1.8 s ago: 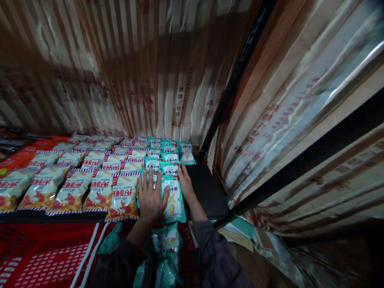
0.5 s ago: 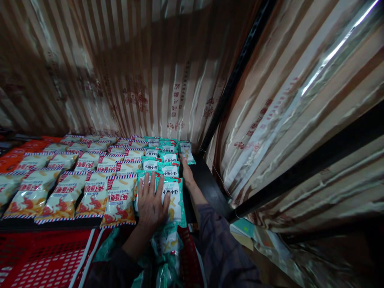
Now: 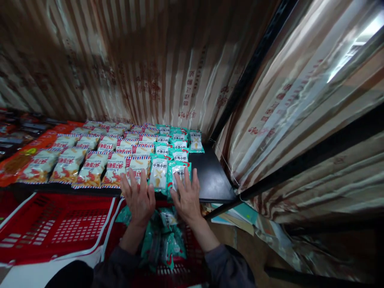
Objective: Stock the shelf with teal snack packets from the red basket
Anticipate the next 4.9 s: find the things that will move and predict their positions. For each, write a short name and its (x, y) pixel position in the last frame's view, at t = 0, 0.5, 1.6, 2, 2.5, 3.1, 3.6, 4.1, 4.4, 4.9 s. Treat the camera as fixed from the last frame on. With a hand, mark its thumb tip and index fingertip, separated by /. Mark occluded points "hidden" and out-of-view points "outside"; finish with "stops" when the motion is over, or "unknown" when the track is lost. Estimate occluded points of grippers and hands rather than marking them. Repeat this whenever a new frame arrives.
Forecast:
left hand: (152, 185)/(144, 169) (146, 185)/(142, 170) (144, 187)/(141, 171) (148, 190)/(141, 172) (147, 185)/(140, 168) (147, 185)/(142, 169) (154, 184)/(156, 171) (154, 184)/(157, 172) (154, 184)/(157, 172) (151, 184)/(153, 171)
right hand: (172, 191)/(174, 174) (171, 187)/(173, 173) (173, 186)/(176, 172) (168, 190)/(175, 174) (171, 188)/(176, 173) (175, 181)/(181, 168) (175, 180)/(185, 166) (174, 180)/(178, 168) (173, 180)/(177, 168) (175, 179)/(182, 167)

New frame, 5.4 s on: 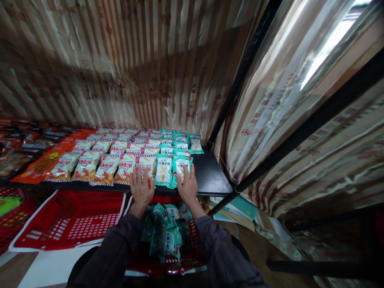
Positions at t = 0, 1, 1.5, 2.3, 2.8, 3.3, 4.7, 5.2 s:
left hand: (152, 179)/(149, 167) (153, 178)/(148, 165) (154, 178)/(147, 165) (153, 171)/(146, 161) (153, 172)/(147, 163) (156, 180)/(151, 167) (180, 188)/(180, 175) (180, 188)/(179, 174)
right hand: (179, 175)/(185, 165) (179, 174)/(184, 164) (179, 176)/(185, 165) (179, 176)/(185, 166) (178, 175)/(185, 165) (177, 184)/(185, 170) (189, 173)/(194, 164) (187, 170)/(190, 161)

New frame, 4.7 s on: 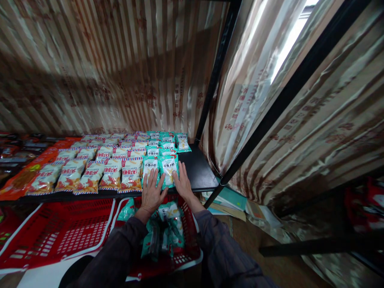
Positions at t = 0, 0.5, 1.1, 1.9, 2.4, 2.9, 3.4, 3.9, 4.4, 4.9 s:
left hand: (166, 188)/(165, 175) (167, 187)/(164, 173) (161, 183)/(157, 171) (160, 184)/(157, 173) (160, 183)/(156, 171) (161, 184)/(158, 172) (160, 186)/(158, 173) (141, 195)/(136, 181) (141, 188)/(137, 176) (141, 191)/(136, 178)
right hand: (174, 172)/(180, 162) (173, 169)/(176, 159) (175, 170)/(175, 161) (166, 179)/(170, 166) (166, 177)/(169, 166) (165, 178)/(169, 166) (165, 179)/(170, 166) (167, 184)/(169, 172) stops

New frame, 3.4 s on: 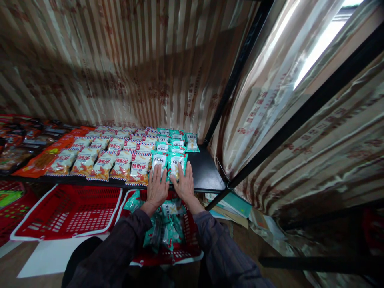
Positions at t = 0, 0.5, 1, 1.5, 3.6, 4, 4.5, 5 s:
teal snack packet: (172, 232) (172, 232) (172, 232) (172, 232) (158, 223) (160, 222) (160, 231) (158, 228)
left hand: (168, 182)/(166, 169) (149, 188)/(145, 174) (149, 182)/(146, 170) (148, 185)/(145, 172) (156, 226)/(153, 214) (157, 229)/(155, 213) (158, 221)/(158, 215) (152, 213)/(150, 209)
right hand: (172, 176)/(179, 164) (174, 181)/(177, 170) (175, 180)/(177, 169) (176, 181)/(177, 170) (165, 221)/(166, 213) (166, 226)/(166, 217) (166, 233)/(169, 215) (164, 239)/(167, 221)

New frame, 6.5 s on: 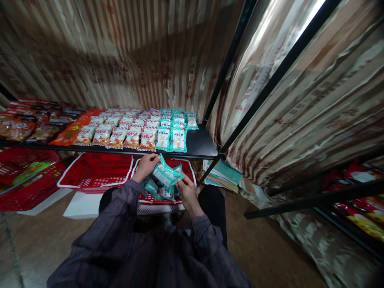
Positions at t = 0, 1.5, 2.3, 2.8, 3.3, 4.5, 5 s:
left hand: (160, 159)/(160, 160) (157, 158)/(156, 159) (153, 159)/(153, 160) (153, 158)/(153, 160) (156, 156)/(155, 159) (160, 159)/(160, 160) (161, 163)/(159, 164)
right hand: (177, 179)/(177, 173) (174, 177)/(175, 180) (177, 178)/(181, 177) (178, 182)/(173, 177) (179, 180)/(177, 180) (181, 179)/(181, 183) (182, 177)/(185, 184)

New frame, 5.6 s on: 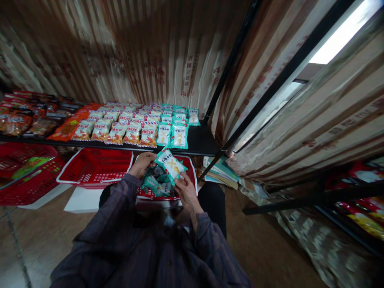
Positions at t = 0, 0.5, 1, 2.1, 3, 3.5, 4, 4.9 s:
teal snack packet: (171, 166) (171, 165) (173, 166) (172, 168) (180, 163) (196, 153) (204, 136) (198, 119)
left hand: (159, 157)/(156, 158) (157, 156)/(155, 157) (159, 157)/(158, 156) (170, 163)/(168, 159) (182, 159)/(177, 157) (198, 148)/(193, 146) (205, 145)/(199, 136) (200, 124)/(194, 123)
right hand: (176, 180)/(181, 175) (176, 180)/(182, 173) (176, 180)/(183, 175) (175, 179)/(179, 179) (187, 175)/(188, 175) (199, 161)/(201, 157) (208, 141)/(210, 139) (202, 124)/(203, 123)

